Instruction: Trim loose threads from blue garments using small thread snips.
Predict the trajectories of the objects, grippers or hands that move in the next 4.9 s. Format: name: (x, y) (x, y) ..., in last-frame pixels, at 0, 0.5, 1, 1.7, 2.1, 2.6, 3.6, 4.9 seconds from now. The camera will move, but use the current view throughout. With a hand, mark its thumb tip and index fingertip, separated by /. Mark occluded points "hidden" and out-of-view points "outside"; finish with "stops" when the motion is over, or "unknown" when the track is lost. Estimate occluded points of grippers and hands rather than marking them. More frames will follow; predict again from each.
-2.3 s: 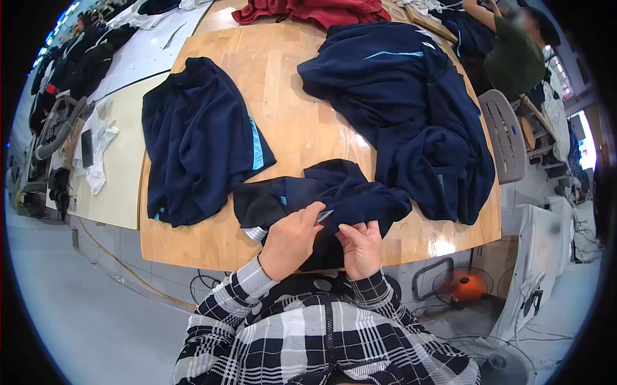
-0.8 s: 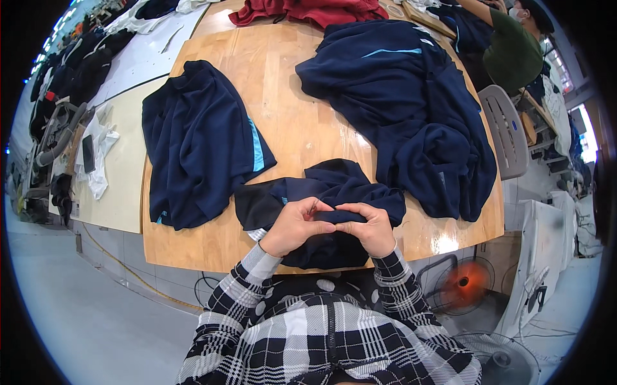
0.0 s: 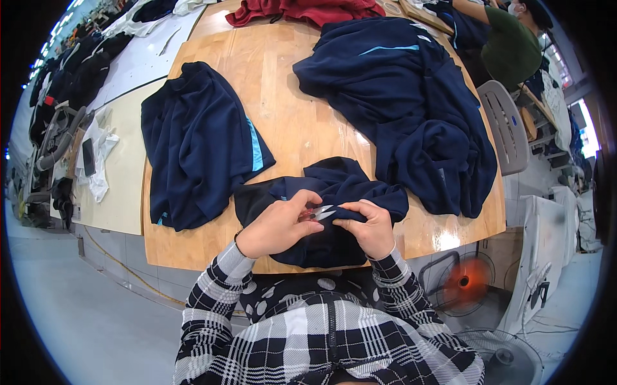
red-handled thread snips: (314, 214) (321, 216) (321, 216) (321, 197) (332, 201) (328, 197) (325, 215) (312, 205)
left hand: (320, 225)/(316, 202) (324, 229)/(321, 204) (322, 225)/(323, 203) (333, 216)/(333, 194) (338, 209)/(334, 204) (337, 205)/(331, 204) (326, 225)/(325, 204) (325, 222)/(329, 208)

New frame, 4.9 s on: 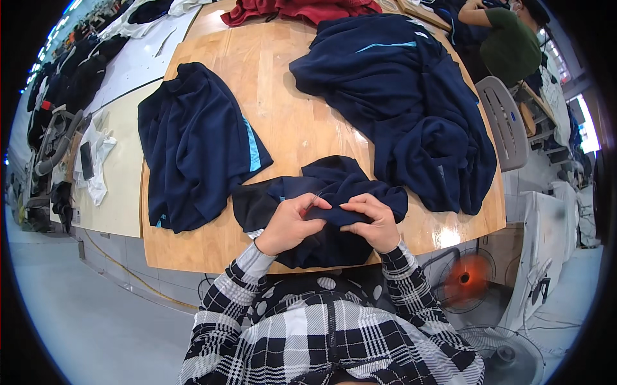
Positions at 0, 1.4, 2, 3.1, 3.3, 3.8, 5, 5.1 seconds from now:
red-handled thread snips: (310, 205) (324, 203) (322, 211) (322, 216) (322, 222) (309, 220) (307, 215) (319, 220)
left hand: (324, 222)/(328, 207) (335, 213)/(331, 213) (337, 214)/(331, 209) (327, 227)/(318, 204) (327, 233)/(319, 211) (316, 232)/(306, 212) (323, 228)/(314, 203) (331, 231)/(325, 201)
right hand: (346, 225)/(346, 205) (339, 230)/(345, 220) (339, 226)/(338, 214) (343, 207)/(341, 208) (341, 209)/(340, 208) (341, 218)/(340, 211) (338, 233)/(335, 211) (339, 229)/(336, 208)

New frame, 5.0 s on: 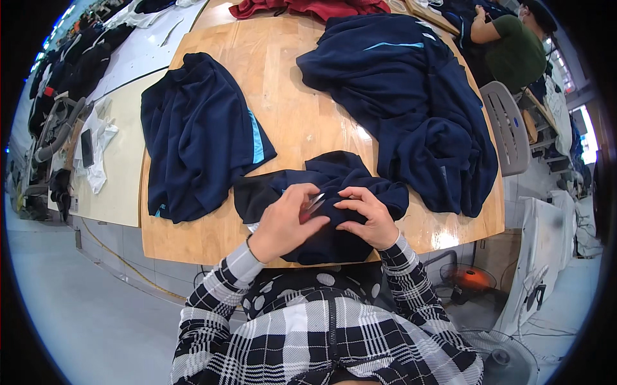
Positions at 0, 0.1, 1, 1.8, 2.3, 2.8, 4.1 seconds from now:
red-handled thread snips: (310, 208) (322, 214) (324, 211) (319, 220) (321, 219) (321, 215) (311, 194)
left hand: (326, 222)/(318, 196) (334, 225)/(329, 195) (332, 218)/(328, 206) (321, 230)/(311, 214) (324, 230)/(316, 211) (323, 224)/(314, 206) (328, 207)/(334, 196)
right hand: (340, 228)/(338, 205) (341, 224)/(339, 203) (347, 214)/(343, 207) (342, 211)/(341, 211) (340, 214)/(341, 212) (346, 209)/(345, 208) (350, 227)/(347, 203)

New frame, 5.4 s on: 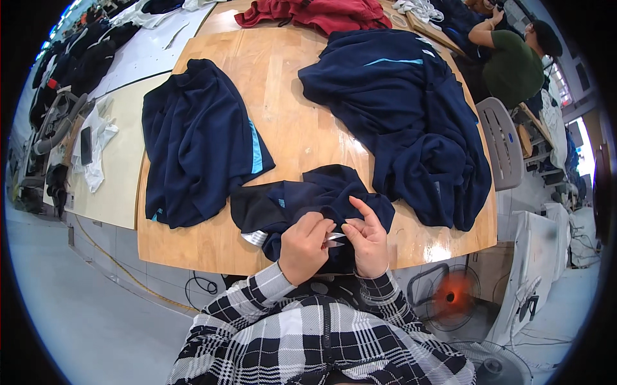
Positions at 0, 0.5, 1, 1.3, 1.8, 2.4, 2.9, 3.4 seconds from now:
red-handled thread snips: (330, 241) (287, 216) (302, 215) (311, 214) (320, 206) (333, 211) (287, 193) (327, 215)
navy shorts with black pocket and white tag: (324, 213) (325, 217) (329, 219) (327, 222) (329, 217) (340, 221) (325, 217) (331, 224)
left hand: (329, 229)/(329, 221) (310, 211)/(313, 217) (332, 214)/(330, 216) (330, 215)/(329, 223) (333, 226)/(329, 208) (326, 230)/(337, 206) (301, 203)/(305, 192) (326, 223)/(326, 202)
right hand: (343, 226)/(350, 198) (350, 219)/(355, 196) (348, 220)/(349, 200) (342, 225)/(337, 218) (350, 213)/(350, 211) (381, 216)/(379, 215) (350, 209)/(351, 206) (353, 203)/(350, 203)

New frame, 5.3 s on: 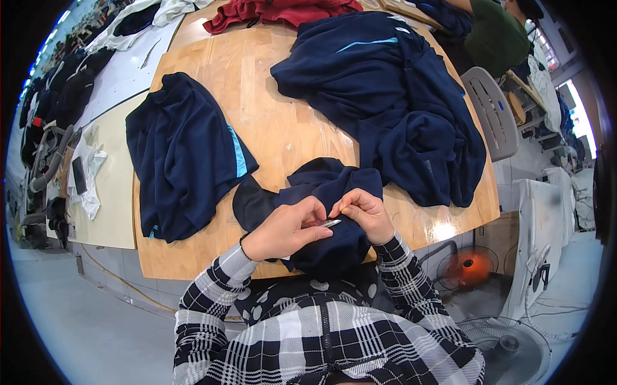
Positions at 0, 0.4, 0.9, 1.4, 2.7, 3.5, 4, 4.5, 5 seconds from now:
red-handled thread snips: (325, 224) (323, 220) (329, 221) (303, 204) (316, 205) (330, 273) (320, 222) hidden hidden
left hand: (329, 233)/(321, 218) (328, 231)/(318, 211) (334, 231)/(324, 212) (322, 221)/(321, 198) (320, 230)/(314, 205) (331, 288)/(333, 264) (333, 234)/(340, 214) (311, 204)/(313, 197) (312, 202)/(308, 194)
right hand: (344, 208)/(340, 208) (342, 206)/(339, 206) (339, 207)/(337, 207) (348, 205)/(349, 206) (349, 207)/(346, 208) (368, 272)/(361, 255) (353, 228)/(349, 227) (340, 254)/(332, 241) (325, 233)/(326, 221)

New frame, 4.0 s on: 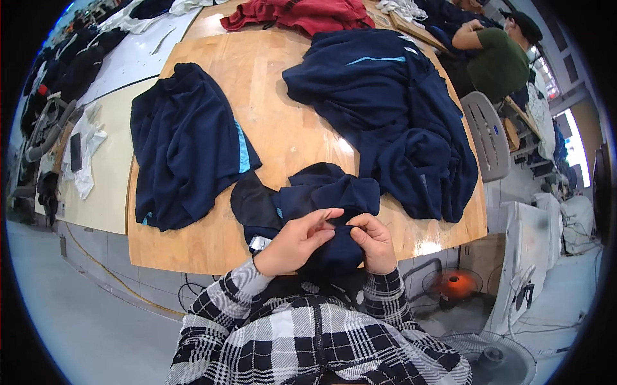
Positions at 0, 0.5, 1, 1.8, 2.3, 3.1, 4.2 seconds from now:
red-handled thread snips: (320, 222) hidden hidden (316, 228) (279, 218) (308, 223) hidden
left hand: (332, 234)/(339, 216) (312, 204)/(314, 198) (313, 202)/(309, 194) (314, 221)/(315, 220) (297, 216)/(291, 196) (315, 234)/(305, 213) (324, 221)/(319, 213)
right hand: (350, 230)/(347, 230) (337, 255)/(329, 242) (322, 234)/(324, 222) (320, 236)/(324, 228) (325, 227)/(326, 219) (325, 228)/(327, 217) (325, 233)/(333, 219)

